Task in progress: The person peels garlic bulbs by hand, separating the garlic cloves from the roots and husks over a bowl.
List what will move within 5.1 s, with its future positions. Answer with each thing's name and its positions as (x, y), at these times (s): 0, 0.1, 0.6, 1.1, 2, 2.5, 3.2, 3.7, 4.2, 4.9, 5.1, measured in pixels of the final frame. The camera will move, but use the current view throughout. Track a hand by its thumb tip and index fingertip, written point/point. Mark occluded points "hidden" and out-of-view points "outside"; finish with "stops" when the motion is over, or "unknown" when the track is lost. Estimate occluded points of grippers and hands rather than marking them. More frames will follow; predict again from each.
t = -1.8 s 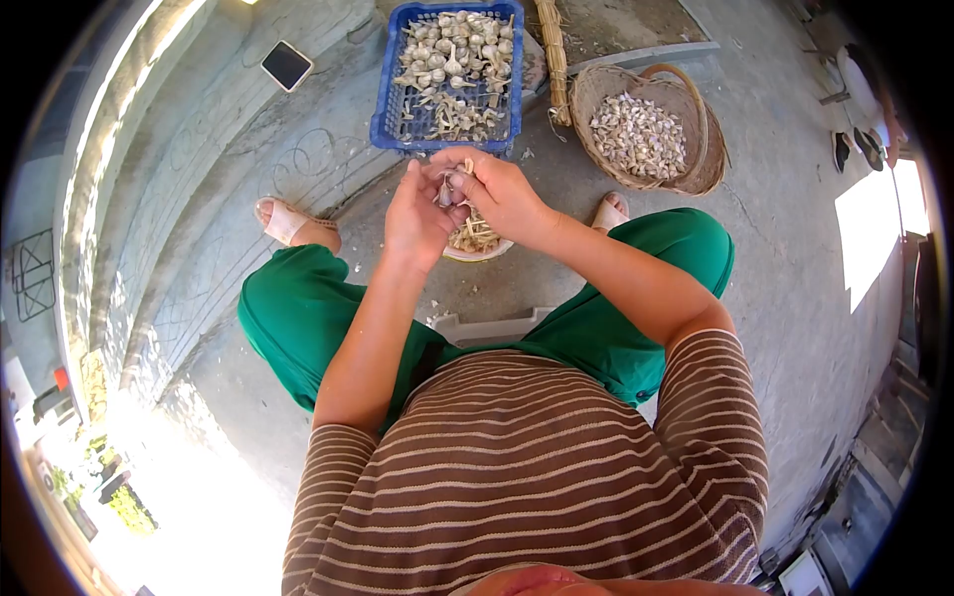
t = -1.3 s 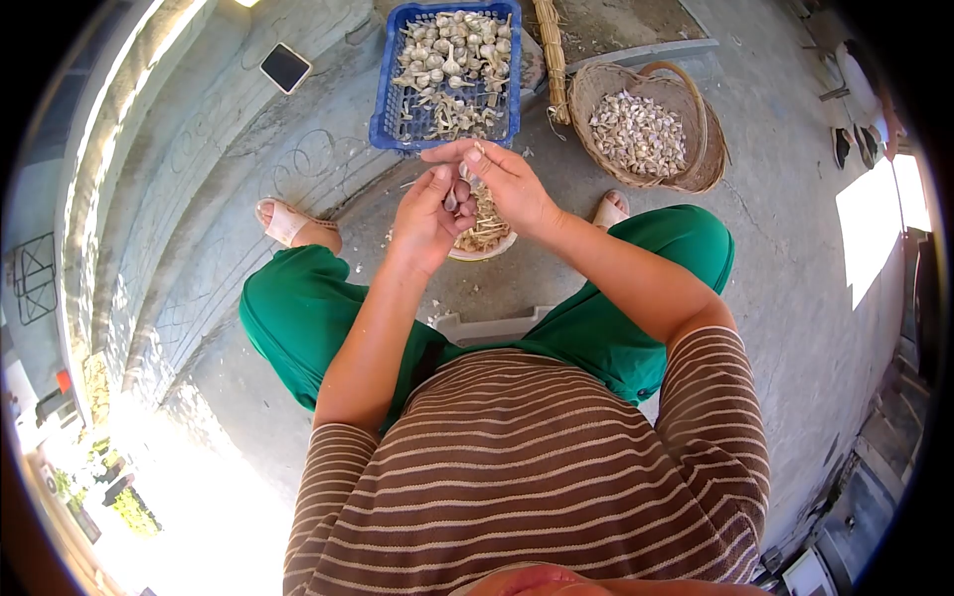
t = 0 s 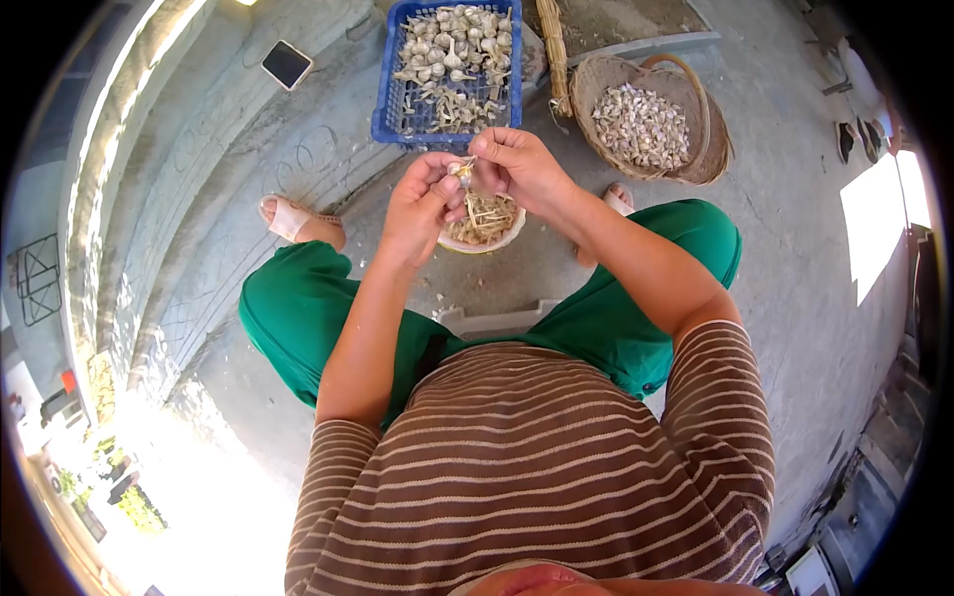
garlic bulb: (461, 173) (458, 170) (453, 169) (456, 173) (504, 165) hidden hidden hidden hidden hidden hidden
garlic bulb: hidden hidden hidden hidden hidden hidden (454, 101) (426, 166) (431, 173) (421, 183) (417, 180)
left hand: (455, 175)/(457, 164) (453, 176)/(456, 163) (444, 169)/(446, 164) (435, 164)/(446, 170) (450, 160)/(472, 151) (437, 161)/(447, 153) (434, 158)/(445, 150) (396, 160)/(402, 150) (423, 184)/(428, 170) (411, 186)/(422, 176) (409, 186)/(419, 173)
right hand: (476, 142)/(481, 158) (475, 145)/(479, 158) (454, 177)/(462, 166) (464, 168)/(469, 165) (503, 141)/(496, 149) (574, 105)/(581, 97) (454, 104)/(453, 96) (438, 161)/(437, 150) (439, 183)/(438, 165) (440, 165)/(433, 167) (444, 155)/(436, 162)

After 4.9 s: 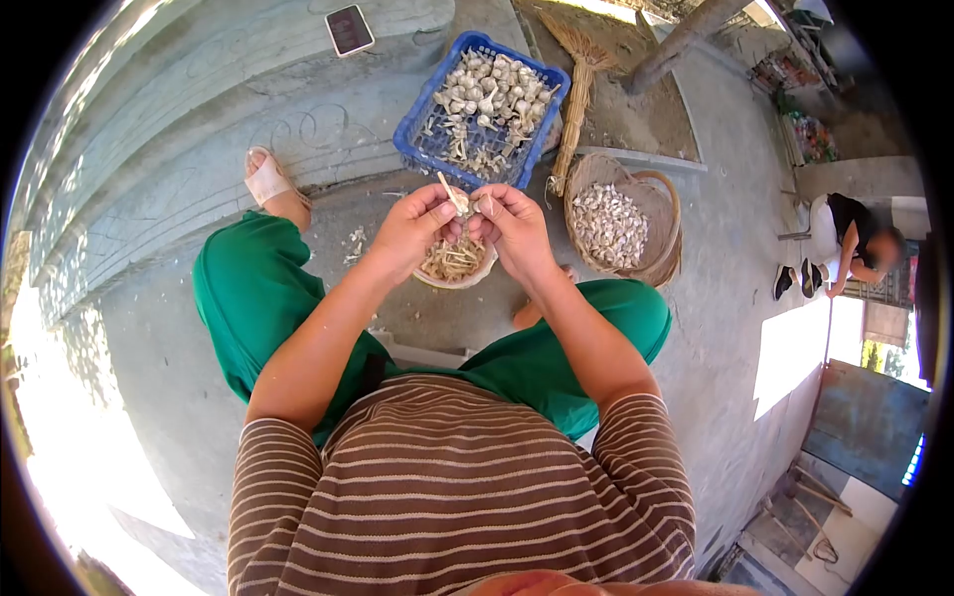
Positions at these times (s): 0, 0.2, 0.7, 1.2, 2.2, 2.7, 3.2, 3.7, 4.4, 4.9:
garlic bulb: (461, 206) (459, 202) (453, 206) (464, 215) (468, 225) (465, 221) (479, 216) (472, 214) (463, 213) (461, 225)
left hand: (452, 205)/(463, 201) (450, 204)/(462, 196) (445, 201)/(462, 199) (465, 218)/(466, 206) (459, 210)/(470, 214) (473, 228)/(468, 216) (474, 224)/(476, 208) (469, 219)/(472, 207) (454, 198)/(464, 208) (456, 206)/(463, 218)
right hand: (487, 199)/(476, 197) (495, 192)/(482, 194) (486, 203)/(480, 204) (479, 204)/(475, 203) (484, 211)/(479, 211) (478, 211)/(476, 211) (514, 196)/(505, 204) (484, 212)/(483, 213) (464, 217)/(478, 218) (468, 221)/(478, 223)

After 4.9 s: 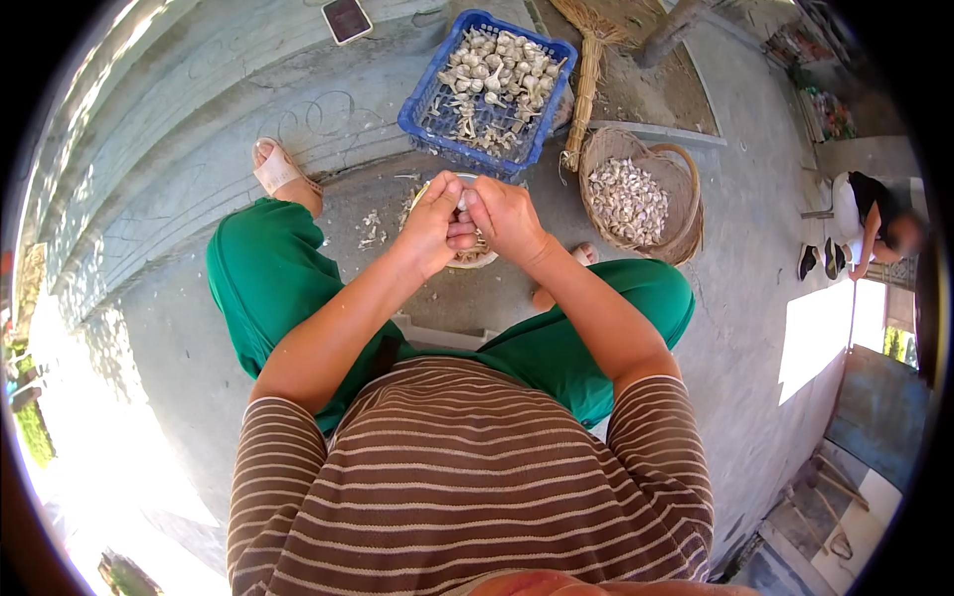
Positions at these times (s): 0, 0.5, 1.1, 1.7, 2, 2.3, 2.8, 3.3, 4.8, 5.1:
left hand: (457, 180)/(464, 192) (471, 197)/(470, 185) (464, 201)/(468, 187) (468, 186)/(467, 176) (469, 188)/(463, 189) (461, 182)/(463, 194) (468, 193)/(476, 194) (472, 198)/(480, 208) (472, 178)/(482, 173) (472, 181)/(481, 174)
right hand: (469, 195)/(480, 197) (483, 194)/(484, 194) (481, 193)/(481, 194) (479, 187)/(475, 185) (479, 184)/(468, 181) (489, 183)/(472, 179) (484, 189)/(468, 181) (485, 193)/(474, 195) (492, 100)/(484, 87) (491, 116)/(491, 105)

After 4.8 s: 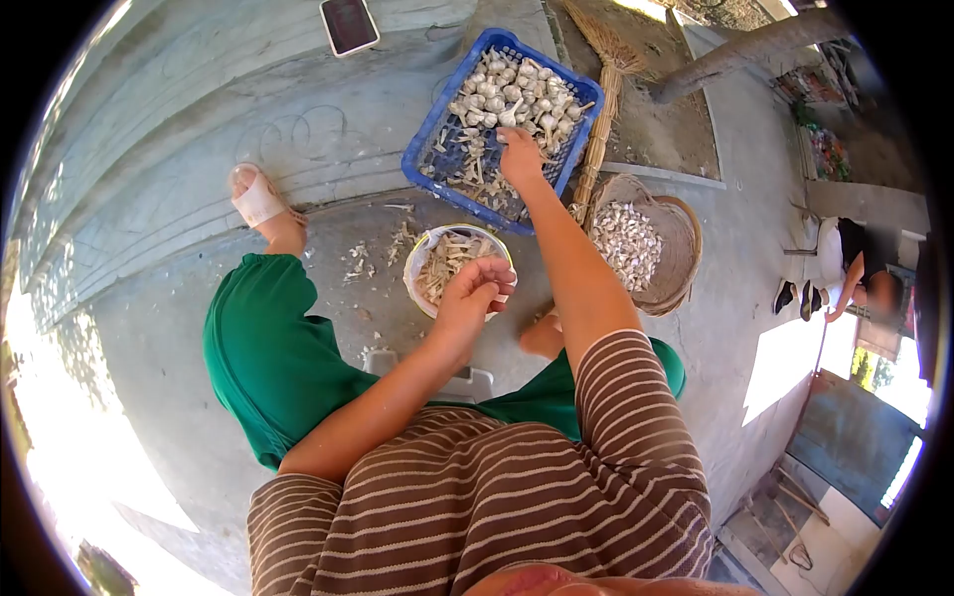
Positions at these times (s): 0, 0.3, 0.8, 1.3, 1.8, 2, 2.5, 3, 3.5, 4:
garlic bulb: hidden (507, 152) (497, 266) (502, 290) (495, 298) (490, 293) (494, 300) (501, 318) (495, 305) (494, 311)
left hand: (494, 277)/(505, 270) (495, 283)/(506, 275) (480, 269)/(484, 266) (486, 289)/(500, 275) (481, 291)/(493, 283) (497, 304)/(490, 291) (491, 305)/(496, 297) (487, 306)/(502, 323) (487, 307)/(489, 301) (484, 302)/(493, 297)
right hand: (508, 146)/(500, 128) (503, 160)/(505, 148) (499, 249)/(485, 263) (501, 305)/(492, 289) (498, 299)/(488, 288) (504, 297)/(506, 298) (515, 299)/(506, 292) (515, 308)/(509, 302) (506, 303)/(505, 300) (504, 315)/(507, 313)

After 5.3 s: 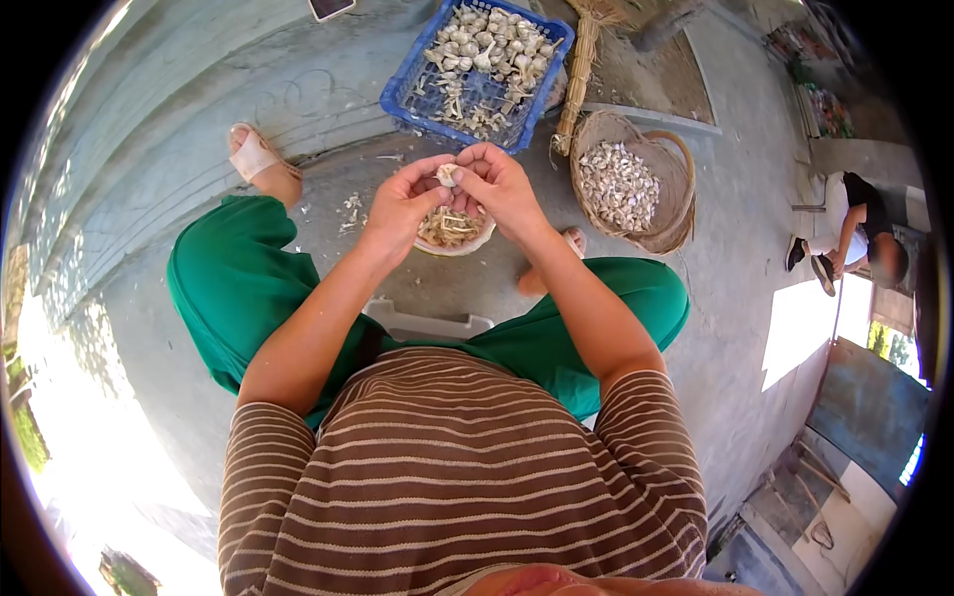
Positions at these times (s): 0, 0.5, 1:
right hand: (458, 170)/(457, 165) (459, 186)/(456, 175) (463, 195)/(462, 183)

